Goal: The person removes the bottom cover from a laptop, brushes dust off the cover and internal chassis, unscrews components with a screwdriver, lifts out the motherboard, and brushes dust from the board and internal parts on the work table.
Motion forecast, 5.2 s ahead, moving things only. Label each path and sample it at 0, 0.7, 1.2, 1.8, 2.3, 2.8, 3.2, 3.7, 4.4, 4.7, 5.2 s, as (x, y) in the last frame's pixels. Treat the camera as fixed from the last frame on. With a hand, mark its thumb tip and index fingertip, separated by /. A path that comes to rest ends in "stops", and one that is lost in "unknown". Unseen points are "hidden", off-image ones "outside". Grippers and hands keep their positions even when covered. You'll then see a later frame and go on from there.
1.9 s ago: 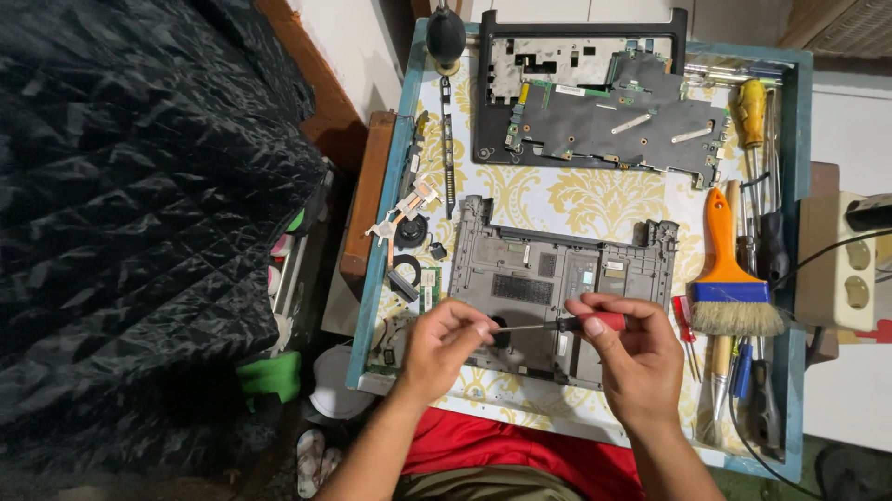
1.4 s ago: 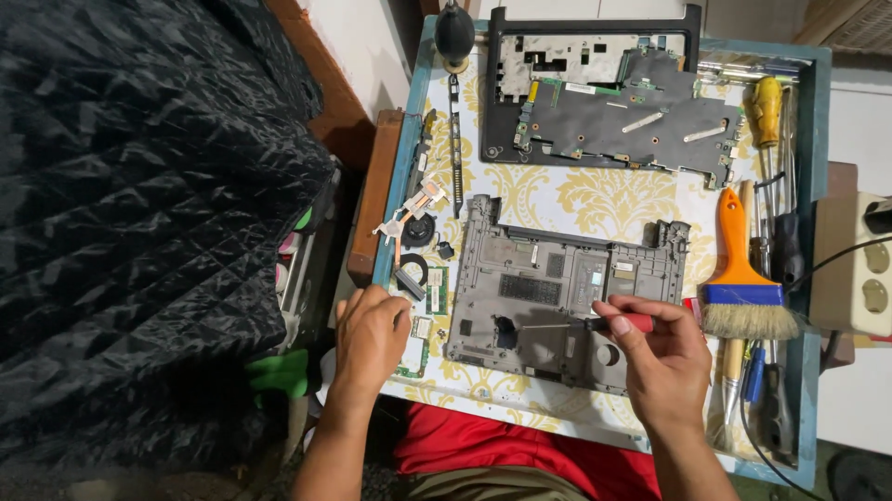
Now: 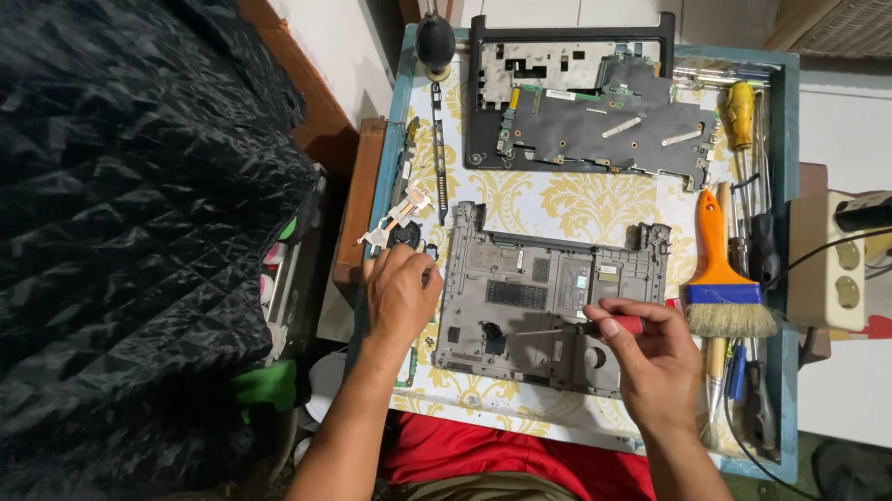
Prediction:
red-handled screwdriver: (588, 327) (587, 322) (574, 333) (553, 326) (564, 321) (572, 317) (579, 316) (586, 311) (750, 282) (763, 262) (761, 250)
small black plastic hinge cover: (431, 250) (431, 250) (431, 250) (431, 250) (431, 250) (436, 246) (470, 216) (475, 217) (654, 233) (666, 230) (678, 227)
tiny silver screw: hidden (501, 322) (498, 318) (496, 321) (505, 312) (515, 307) (521, 303) (527, 298) (677, 245) hidden hidden
left hand: (433, 269)/(430, 269) (489, 329)/(495, 324) (487, 322)/(495, 320) (483, 337)/(489, 320) (422, 263)/(419, 240) (436, 258)/(436, 235) (465, 231)/(470, 206) (477, 230)/(481, 207) (654, 243)/(661, 224) (667, 243)/(672, 220) (685, 241)/(683, 218)
right hand: (608, 329)/(624, 311) (609, 328)/(631, 310) (590, 352)/(617, 336) (577, 322)/(566, 320) (591, 317)/(582, 314) (599, 313)/(591, 311) (605, 311)/(598, 310) (613, 308)/(607, 307) (792, 290)/(797, 288) (795, 264)/(810, 265) (778, 252)/(799, 251)

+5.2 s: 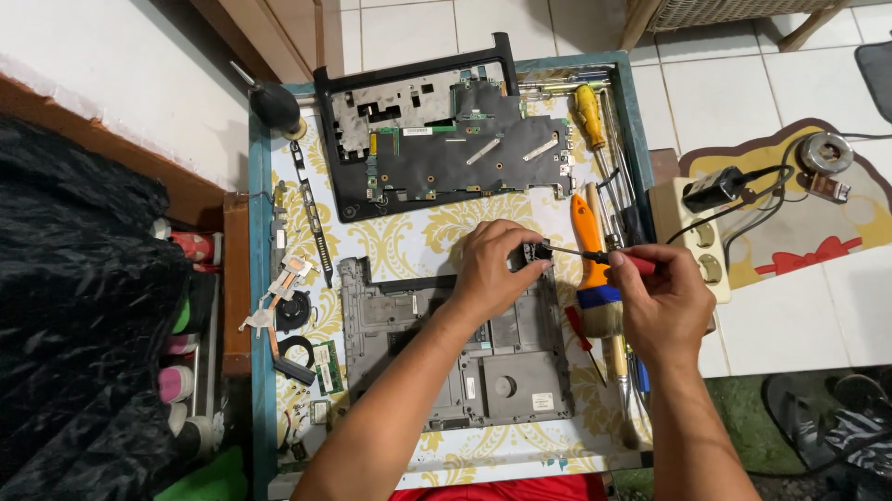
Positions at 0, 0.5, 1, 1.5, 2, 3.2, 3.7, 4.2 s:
red-handled screwdriver: (608, 259) (596, 256) (594, 254) (584, 259) (576, 257) (570, 254) (566, 246) (562, 240)
left hand: (545, 262)/(539, 241) (546, 259)/(542, 237) (542, 268)/(539, 237) (534, 257)/(542, 236) (532, 257)/(532, 259) (532, 255)/(536, 257) (532, 249)/(530, 255) (528, 249)/(526, 254)
right hand: (620, 259)/(639, 253) (606, 256)/(626, 249) (594, 260)/(618, 243) (578, 262)/(593, 243) (571, 264)/(581, 243) (566, 260)/(570, 245) (561, 249)/(565, 234) (557, 247)/(561, 229)

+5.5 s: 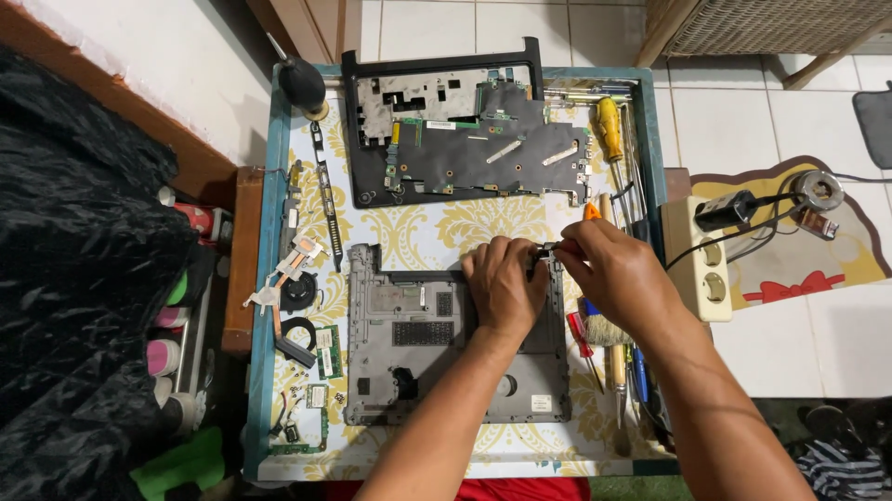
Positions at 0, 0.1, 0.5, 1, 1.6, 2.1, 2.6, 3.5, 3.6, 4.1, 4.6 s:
red-handled screwdriver: (567, 246) (565, 248) (564, 251) (563, 252) hidden hidden hidden (553, 230) (560, 233) stops
left hand: (545, 263)/(532, 255) (548, 264)/(532, 256) (549, 267)/(529, 242) (552, 265)/(535, 236) (555, 262)/(535, 239) (561, 252)/(539, 186) (536, 251)/(553, 175) (539, 249)/(544, 171) (544, 251)/(546, 170) (550, 250)/(550, 172) (555, 248)/(561, 174)
right hand: (563, 253)/(567, 245) (563, 255)/(566, 249) (567, 259)/(568, 253) (557, 246)/(566, 242) (555, 243)/(555, 225) (547, 229)/(556, 208) (534, 242)/(561, 229) (553, 248)/(558, 233) (547, 241)/(574, 239) (549, 245)/(559, 233) (552, 238)/(577, 242)

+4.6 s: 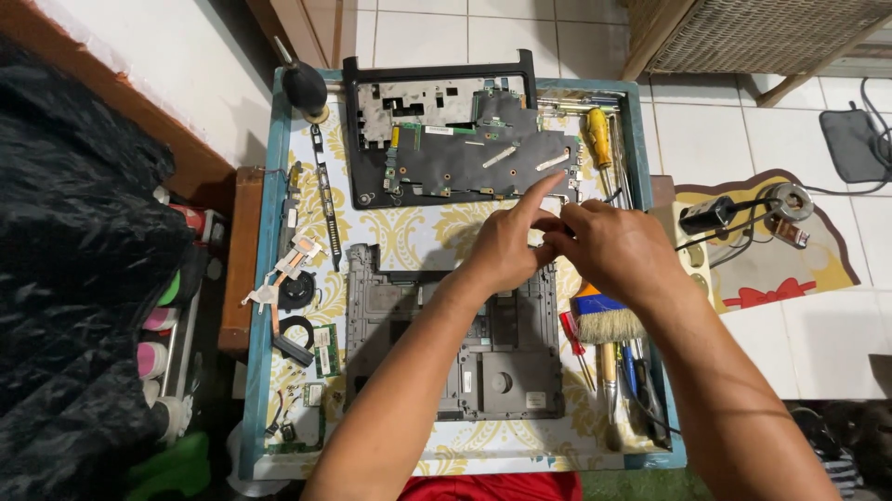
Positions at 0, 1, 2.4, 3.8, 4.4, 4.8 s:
red-handled screwdriver: (556, 235) (559, 239) (499, 330) (449, 366) (452, 363) (460, 354)
tiny silver screw: hidden hidden hidden (365, 351) (377, 355) (397, 338)
left hand: (552, 247)/(558, 175) (383, 389)/(381, 364) (336, 318)/(335, 315) (358, 364)/(363, 352) (363, 382)/(364, 366) (389, 388)/(388, 365)
right hand: (549, 237)/(573, 241) (548, 239)/(577, 239) (521, 332)/(526, 317) (479, 395)/(480, 373) (479, 370)/(465, 361) (491, 359)/(474, 353)

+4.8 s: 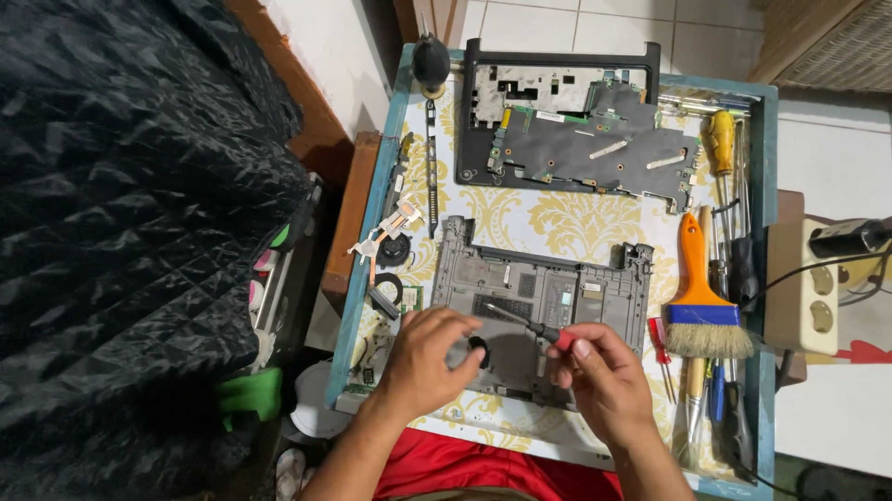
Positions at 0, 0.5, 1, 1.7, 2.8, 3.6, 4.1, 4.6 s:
red-handled screwdriver: (549, 334) (561, 332) (568, 324) (564, 319) (569, 276) (554, 232) (552, 224) (523, 211)
small black plastic hinge cover: (478, 351) (478, 351) (455, 292) (443, 266) (463, 229) stops
tiny silver screw: (491, 306) (501, 300) (510, 291) (508, 286) (502, 247) (485, 210) (485, 205) hidden
left hand: (478, 350)/(480, 328) (476, 353)/(477, 330) (448, 302)/(451, 273) (446, 284)/(441, 255) (466, 239)/(462, 218) (465, 239)/(468, 223) (459, 235)/(465, 221) (459, 234)/(462, 220)
right hand: (582, 345)/(564, 335) (592, 344)/(576, 335) (600, 337)/(584, 329) (596, 332)/(582, 324) (597, 287)/(585, 280) (576, 239)/(576, 229) (575, 233)/(577, 221) (532, 214)/(542, 202)

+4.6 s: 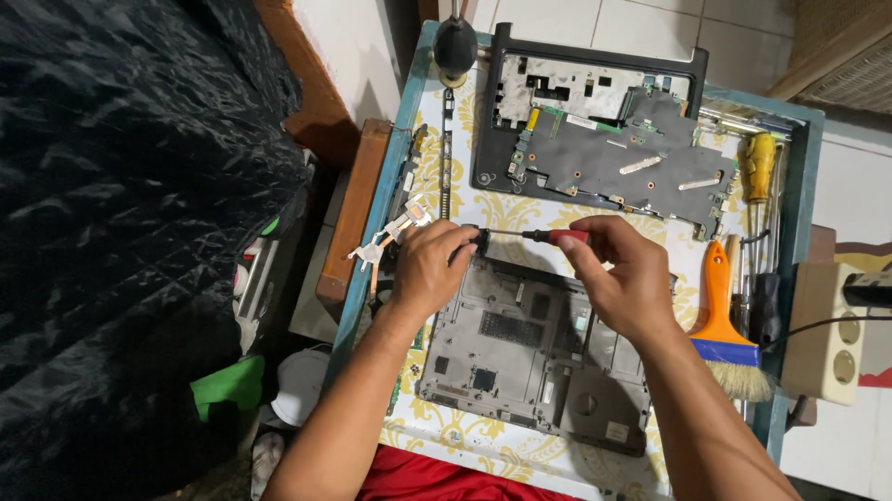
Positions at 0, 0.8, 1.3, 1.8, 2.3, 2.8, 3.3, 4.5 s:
red-handled screwdriver: (549, 237) (521, 234) (502, 237) hidden hidden hidden hidden hidden
left hand: (472, 247)/(476, 232) (471, 245)/(477, 231) (473, 244)/(475, 232) (470, 243)/(475, 239) (480, 238)/(465, 199) (479, 240)/(446, 172) (484, 242)/(450, 169) (476, 238)/(455, 166)
right hand: (559, 242)/(571, 228) (520, 235)/(532, 218) (491, 243)/(498, 229) (471, 229)/(486, 229) (466, 231)/(483, 218) (477, 222)/(494, 210) (484, 224)/(501, 220) (466, 228)/(475, 220)

